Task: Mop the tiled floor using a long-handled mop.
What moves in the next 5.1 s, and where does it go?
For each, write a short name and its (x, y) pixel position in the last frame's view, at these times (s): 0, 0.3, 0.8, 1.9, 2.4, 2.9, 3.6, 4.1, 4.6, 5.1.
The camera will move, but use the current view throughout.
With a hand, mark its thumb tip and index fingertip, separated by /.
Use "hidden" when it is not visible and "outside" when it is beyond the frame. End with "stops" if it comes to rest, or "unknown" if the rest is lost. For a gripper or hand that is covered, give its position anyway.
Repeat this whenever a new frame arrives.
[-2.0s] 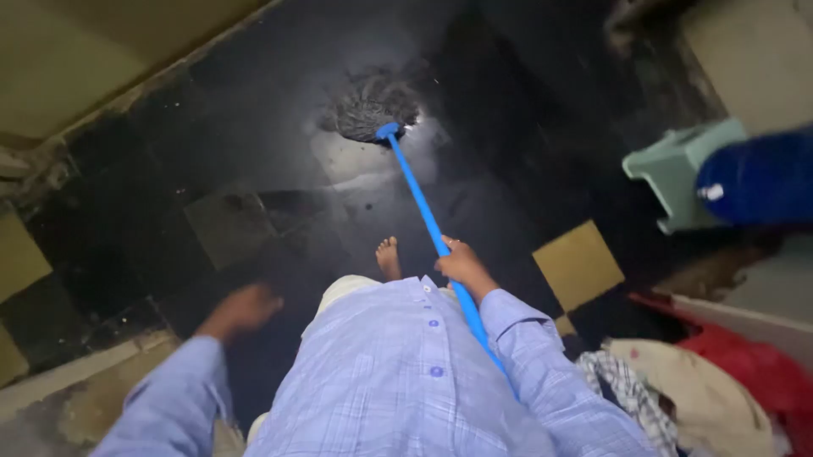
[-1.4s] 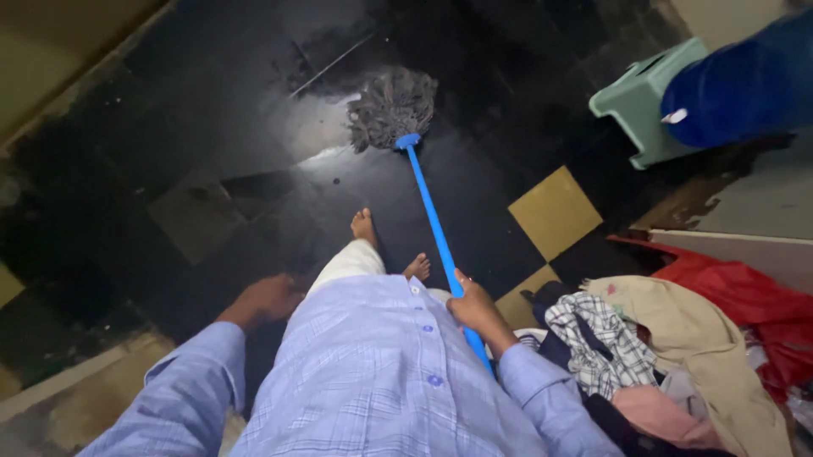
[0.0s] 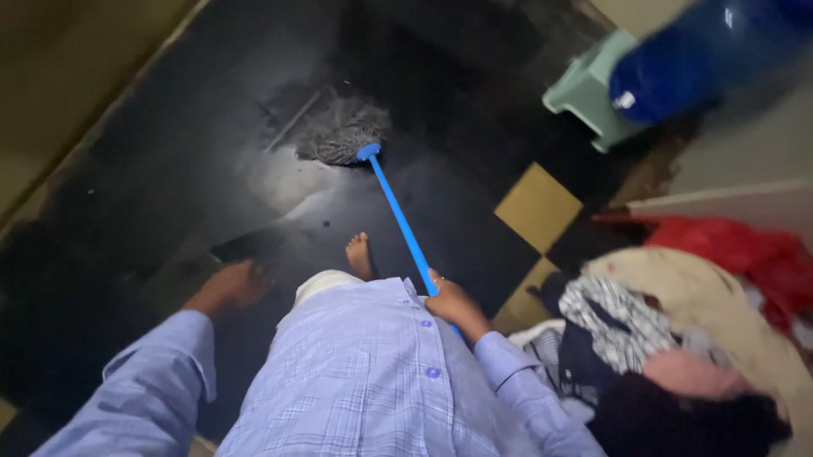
blue-handled string mop: (399, 216) (462, 252) (514, 269) (511, 182) (580, 202) (607, 183) (618, 195) (553, 122) (545, 123) (557, 158)
left hand: (267, 285)/(260, 282) (306, 279)/(295, 254) (315, 301)/(304, 293) (310, 213)/(299, 205) (362, 163)/(347, 150) (380, 191)/(379, 209) (413, 185)/(399, 170) (360, 198)/(345, 208) (392, 188)/(378, 192) (349, 189)/(332, 184)
right hand: (428, 298)/(435, 267) (466, 332)/(477, 297) (509, 336)/(522, 309) (500, 253)/(514, 231) (568, 243)/(580, 232) (596, 226)/(604, 210) (603, 254)/(602, 247) (550, 149)/(559, 132) (550, 153)/(547, 139) (551, 220)/(549, 215)

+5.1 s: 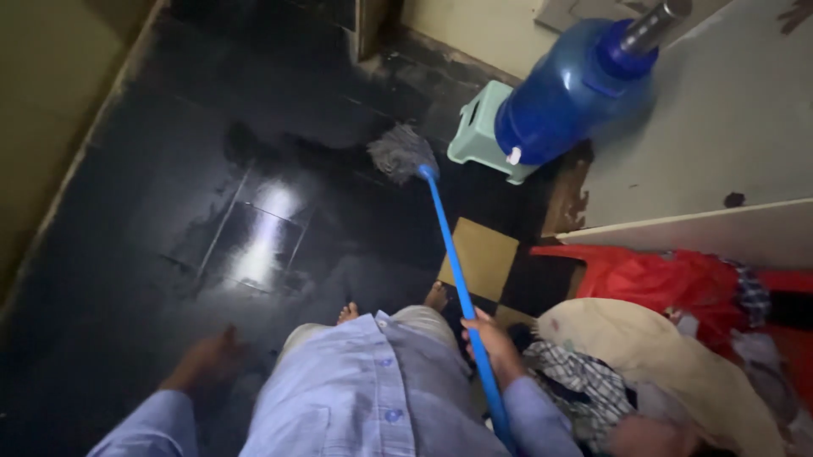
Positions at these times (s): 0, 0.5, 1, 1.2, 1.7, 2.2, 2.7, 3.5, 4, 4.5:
blue-handled string mop: (452, 254) (478, 247) (472, 204) (474, 200) (419, 189) (394, 173) (354, 201) (293, 217) (316, 176) (274, 138)
left hand: (248, 346)/(234, 341) (268, 367)/(259, 357) (240, 364)/(238, 361) (254, 370)/(248, 377) (253, 355)/(242, 362) (245, 392)/(246, 386) (205, 369)/(203, 374) (168, 407)/(171, 399) (144, 380)/(142, 384) (197, 361)/(185, 367)
right hand: (462, 320)/(463, 311) (485, 287)/(484, 291) (472, 214)/(474, 223) (491, 238)/(488, 246) (440, 226)/(440, 233) (403, 197)/(409, 208) (375, 238)/(375, 237) (334, 282)/(347, 284) (326, 211)/(340, 214) (291, 171)/(304, 179)

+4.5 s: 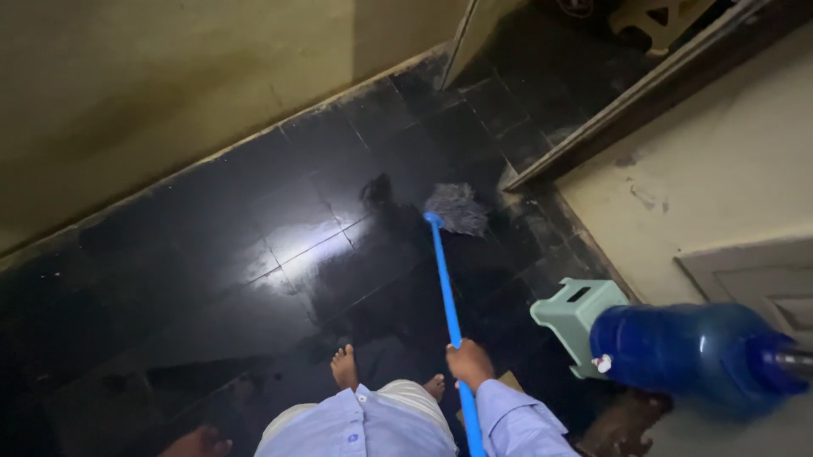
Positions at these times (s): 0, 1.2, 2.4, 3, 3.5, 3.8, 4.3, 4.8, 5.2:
blue-handled string mop: (450, 302) (450, 268) (368, 291) (414, 334) (447, 412) (406, 368) (384, 394) outside outside
left hand: (233, 442)/(214, 431) outside/(192, 450) outside (220, 412)/(207, 403) (228, 417)/(224, 392) outside outside outside outside
right hand: (450, 346)/(454, 355) (447, 286)/(450, 299) (369, 310)/(373, 316) (429, 418)/(430, 419) (451, 456)/outside (411, 419)/(415, 417) (384, 448)/(387, 448) outside outside

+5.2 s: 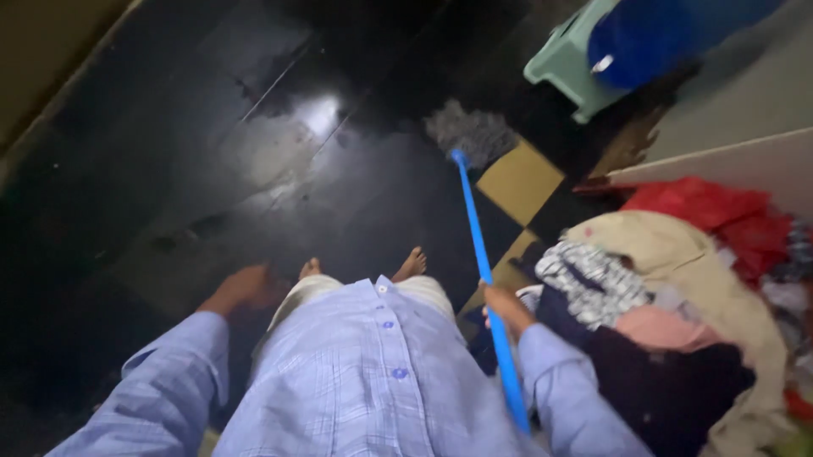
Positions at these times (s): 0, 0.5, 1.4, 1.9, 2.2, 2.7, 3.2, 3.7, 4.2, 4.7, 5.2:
blue-handled string mop: (480, 249) (442, 233) (462, 270) (520, 310) (512, 302) (550, 303) (555, 300) (493, 305) (491, 310) (403, 259) (416, 248)
left hand: (286, 287)/(274, 278) (222, 345)/(208, 350) (278, 286)/(266, 259) (277, 312)/(268, 284) (289, 298)/(278, 282) (279, 301)/(269, 283) (345, 294)/(337, 270) (318, 275)/(308, 255) (248, 296)/(239, 282) (244, 295)/(244, 276) (242, 326)/(236, 329)
right hand: (483, 286)/(482, 299) (435, 234)/(439, 246) (453, 313)/(464, 291) (506, 353)/(502, 360) (469, 386)/(472, 388) (529, 328)/(528, 331) (526, 357)/(527, 359) (467, 440)/(460, 439) (476, 344)/(477, 347) (397, 280)/(400, 286) (413, 313)/(428, 290)

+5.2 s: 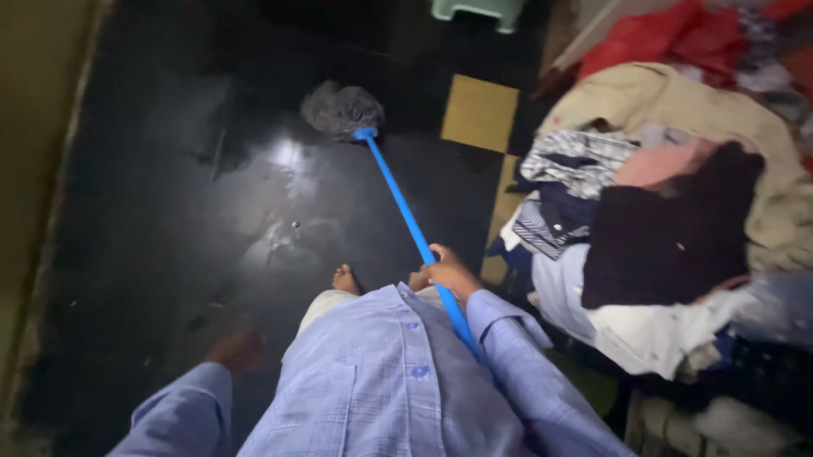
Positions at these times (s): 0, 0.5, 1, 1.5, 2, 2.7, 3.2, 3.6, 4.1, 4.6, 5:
blue-handled string mop: (404, 209) (523, 266) (466, 200) (349, 156) (190, 182) (254, 117) (262, 38) (232, 80) (195, 153) (259, 80) (259, 69)
left hand: (270, 342)/(266, 347) (353, 285)/(342, 269) (258, 275)/(244, 259) (224, 361)/(215, 372) (195, 311)/(188, 316) (178, 315)/(170, 324) (196, 286)/(194, 294) (169, 333)/(165, 343) (158, 251)/(152, 258) (177, 216)/(167, 222) (176, 281)/(177, 287)
right hand: (423, 271)/(430, 246) (516, 310)/(521, 294) (461, 235)/(467, 221) (355, 185)/(359, 165) (231, 197)/(221, 185) (269, 133)/(265, 123) (284, 56)/(290, 58) (248, 91)/(254, 86) (217, 162)/(218, 156) (276, 96)/(271, 91) (276, 89)/(281, 92)

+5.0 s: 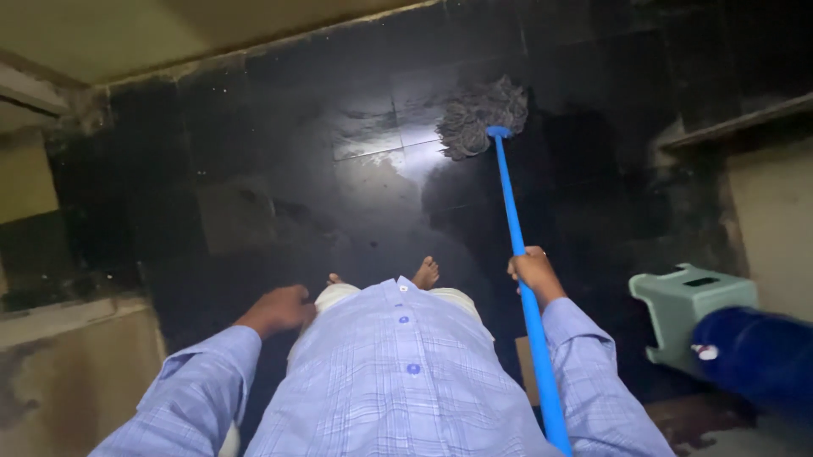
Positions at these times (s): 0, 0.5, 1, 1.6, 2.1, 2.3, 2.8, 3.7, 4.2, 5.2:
blue-handled string mop: (517, 239) (425, 208) (360, 215) (484, 222) (561, 237) (533, 225) (398, 203) (356, 206) (349, 199) (393, 215)
left hand: (313, 309)/(304, 299) (299, 295)/(289, 285) (303, 302)/(297, 290) (330, 279)/(320, 266) (323, 273)/(314, 260) (311, 273)/(303, 261) (244, 328)/(232, 322) (278, 284)/(274, 279) (257, 293)/(250, 283) (306, 284)/(300, 273)
right hand: (511, 263)/(511, 267) (431, 232)/(436, 221) (383, 258)/(382, 238) (481, 262)/(486, 238) (549, 272)/(551, 271) (523, 252)/(525, 253) (404, 227)/(409, 222) (402, 280)/(403, 250) (381, 251)/(383, 232) (429, 303)/(436, 300)

